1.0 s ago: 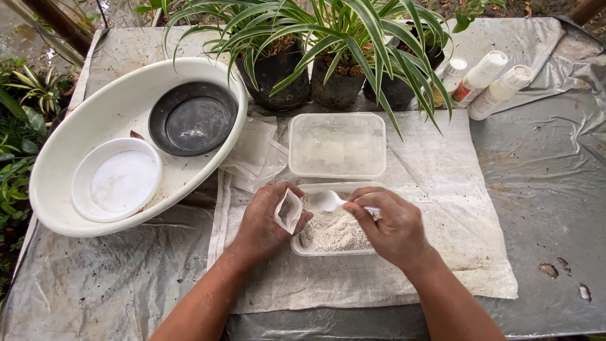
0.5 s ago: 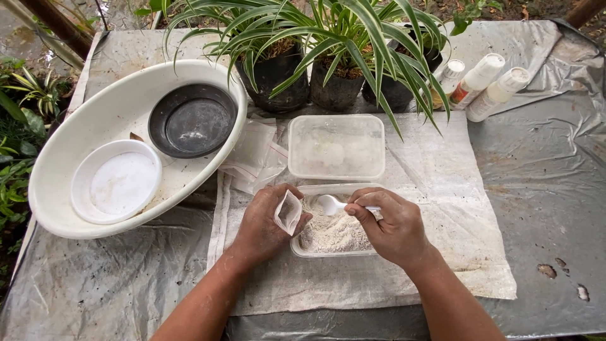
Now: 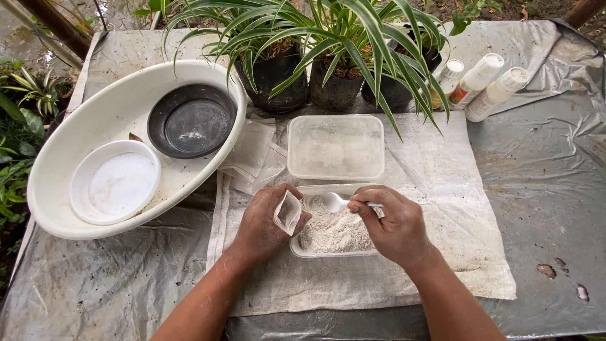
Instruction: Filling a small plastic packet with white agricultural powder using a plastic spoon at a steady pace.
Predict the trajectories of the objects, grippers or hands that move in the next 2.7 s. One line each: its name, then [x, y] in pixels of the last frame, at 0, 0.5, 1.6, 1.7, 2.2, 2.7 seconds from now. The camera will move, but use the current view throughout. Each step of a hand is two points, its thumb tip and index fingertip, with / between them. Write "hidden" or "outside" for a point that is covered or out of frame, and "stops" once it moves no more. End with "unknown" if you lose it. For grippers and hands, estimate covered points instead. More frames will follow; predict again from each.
white plastic spoon: [344, 204] [342, 203] [300, 220] [303, 218] [334, 204] [342, 204]
right hand: [352, 200]/[355, 200] [353, 197]/[357, 198] [315, 253]/[319, 248] [328, 253]/[329, 250] [343, 206]/[343, 204] [351, 202]/[352, 203]

